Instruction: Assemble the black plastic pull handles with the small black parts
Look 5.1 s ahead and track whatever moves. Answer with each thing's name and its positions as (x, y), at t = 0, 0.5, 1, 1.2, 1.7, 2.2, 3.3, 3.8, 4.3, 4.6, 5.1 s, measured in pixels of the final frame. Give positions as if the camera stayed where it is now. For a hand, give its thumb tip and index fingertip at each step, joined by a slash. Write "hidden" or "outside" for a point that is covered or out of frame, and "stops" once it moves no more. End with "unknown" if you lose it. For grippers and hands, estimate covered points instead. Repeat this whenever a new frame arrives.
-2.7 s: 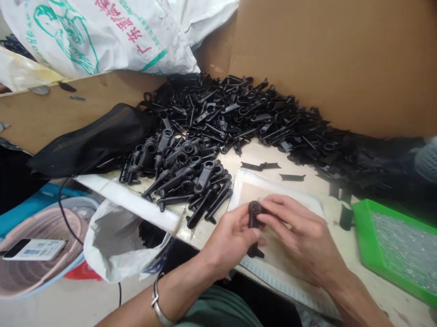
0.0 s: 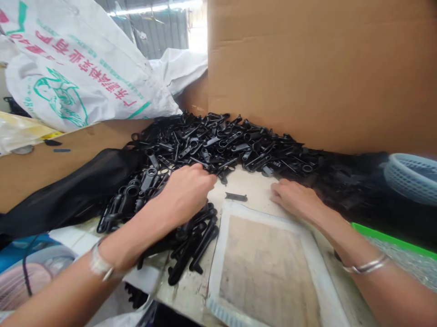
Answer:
black plastic pull handle: hidden hidden (252, 221) (247, 248) (249, 245) (255, 248) (255, 274) (259, 265) (235, 256) (164, 206) hidden
small black plastic ring: hidden (285, 249) (285, 277) stops
small black plastic ring: hidden (297, 250) (294, 260) (293, 264) (299, 259) (302, 259) (260, 255) (265, 262) (239, 252) hidden hidden
left hand: (208, 186)/(206, 193) (233, 180)/(231, 172) (229, 232)/(237, 243) (230, 272)/(234, 282) (250, 251)/(242, 250) (257, 260)/(261, 245) (272, 284)/(286, 257) (262, 279)/(272, 264) (234, 271)/(252, 254) (157, 216)/(168, 195) (182, 218)/(187, 203)
right hand: (274, 197)/(276, 194) (282, 248)/(281, 253) (287, 270)/(282, 273) (315, 260)/(305, 254) (303, 265)/(289, 249) (303, 264)/(293, 255) (274, 267)/(260, 250) (279, 280)/(263, 255) (242, 259)/(251, 289) (228, 187)/(228, 185) (255, 198)/(257, 203)

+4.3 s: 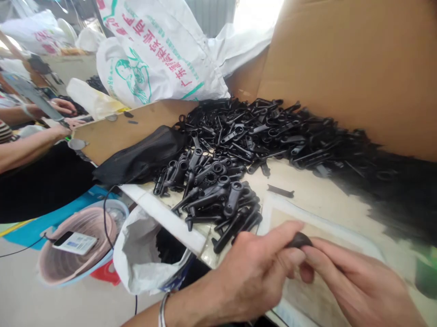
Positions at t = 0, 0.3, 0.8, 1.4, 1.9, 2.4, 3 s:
black plastic pull handle: (297, 242) (221, 179) hidden hidden hidden hidden hidden
black plastic pull handle: hidden hidden (311, 191) (323, 281) (306, 269) (313, 277) (318, 291)
small black plastic ring: (341, 286) (341, 286) (341, 286) (345, 289) (349, 293) (323, 261) (326, 271)
left hand: (304, 254)/(322, 245) (216, 186)/(224, 170) (246, 192)/(246, 180) (344, 281)/(325, 256) (322, 279)/(316, 251) (340, 293)/(342, 258) (353, 316)/(359, 274)
right hand: (305, 247)/(310, 279) (275, 177)/(272, 175) (323, 190)/(320, 198) (357, 293)/(333, 267) (355, 293)/(334, 278) (336, 274)/(328, 258) (347, 289)/(327, 264)

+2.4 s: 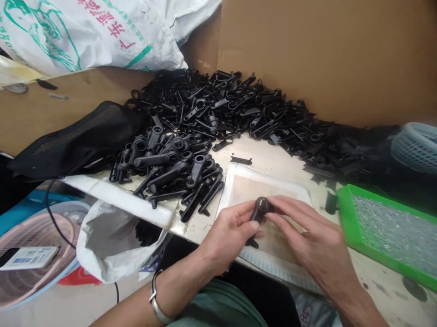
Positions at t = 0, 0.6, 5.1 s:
black plastic pull handle: (257, 219) (259, 228) hidden
left hand: (271, 224)/(276, 200) (277, 236)/(284, 208) unknown
right hand: (272, 213)/(267, 202) (278, 221)/(266, 207) (412, 156)/(422, 153)

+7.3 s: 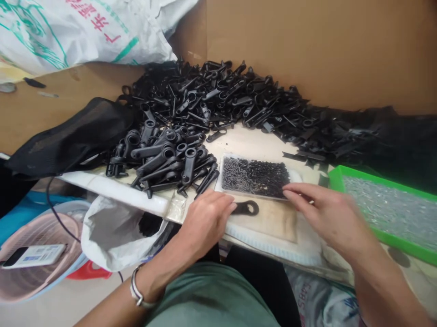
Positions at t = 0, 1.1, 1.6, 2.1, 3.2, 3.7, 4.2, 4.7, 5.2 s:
black plastic pull handle: (242, 209) (241, 211) (241, 211) (242, 211) (253, 213) stops
tiny black pin: hidden hidden hidden hidden hidden hidden (255, 173) (264, 184) (271, 191)
left hand: (233, 207)/(234, 213) (234, 215)/(239, 212) (235, 215)/(240, 212) (236, 214)/(241, 211) (241, 183)/(244, 192) (246, 175)/(247, 182) (253, 175)/(256, 181) (270, 183)/(266, 185) (283, 195)/(275, 195)
right hand: (290, 193)/(283, 192) (264, 214)/(254, 212) (257, 211)/(251, 216) (286, 196)/(279, 191) (277, 187)/(275, 183) (270, 182)/(270, 183) (257, 176)/(256, 173) (267, 186)/(270, 181) (272, 199)/(278, 188)

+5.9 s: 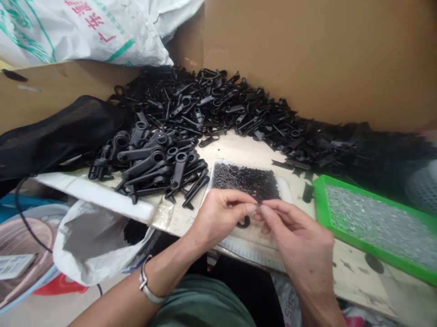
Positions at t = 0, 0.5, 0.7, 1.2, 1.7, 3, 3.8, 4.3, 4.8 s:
black plastic pull handle: (242, 222) (242, 222) (242, 222) (242, 222) (235, 221) (236, 221) (234, 222) (232, 222) (230, 221)
tiny black pin: (259, 205) (259, 203) (252, 200) (258, 208) (250, 225) (241, 221) hidden hidden hidden
left hand: (261, 207)/(263, 209) (259, 207)/(262, 208) (255, 207)/(261, 208) (249, 213)/(253, 213) (220, 227)/(229, 226) (220, 227)/(226, 231) (219, 225)/(221, 239) stops
right hand: (263, 206)/(262, 204) (263, 208)/(254, 205) (262, 207)/(251, 206) (264, 211)/(259, 214) (255, 231)/(253, 232) (239, 221)/(244, 236) (241, 222)/(251, 243) (242, 223)/(249, 237) (235, 221)/(241, 235)

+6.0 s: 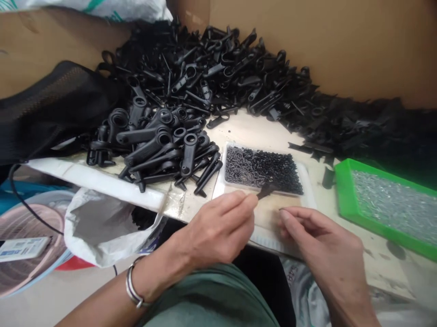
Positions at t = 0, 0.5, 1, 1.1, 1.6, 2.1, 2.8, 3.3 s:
black plastic pull handle: (262, 193) (249, 188) (247, 200) stops
tiny black pin: (281, 209) (288, 210) (282, 204) (284, 206) (278, 195) (267, 166) (260, 167) (270, 175)
left hand: (249, 218)/(256, 222) (235, 201)/(243, 202) (246, 173)/(247, 187) (245, 170)/(247, 183) (247, 163)/(252, 170) (273, 167)/(266, 164) (260, 164)/(256, 162) (280, 166)/(261, 165)
right hand: (279, 213)/(280, 214) (292, 216)/(289, 215) (285, 208)/(283, 208) (287, 210)/(285, 210) (280, 198)/(278, 195) (269, 167)/(269, 166) (262, 166)/(265, 164) (269, 180)/(273, 175)

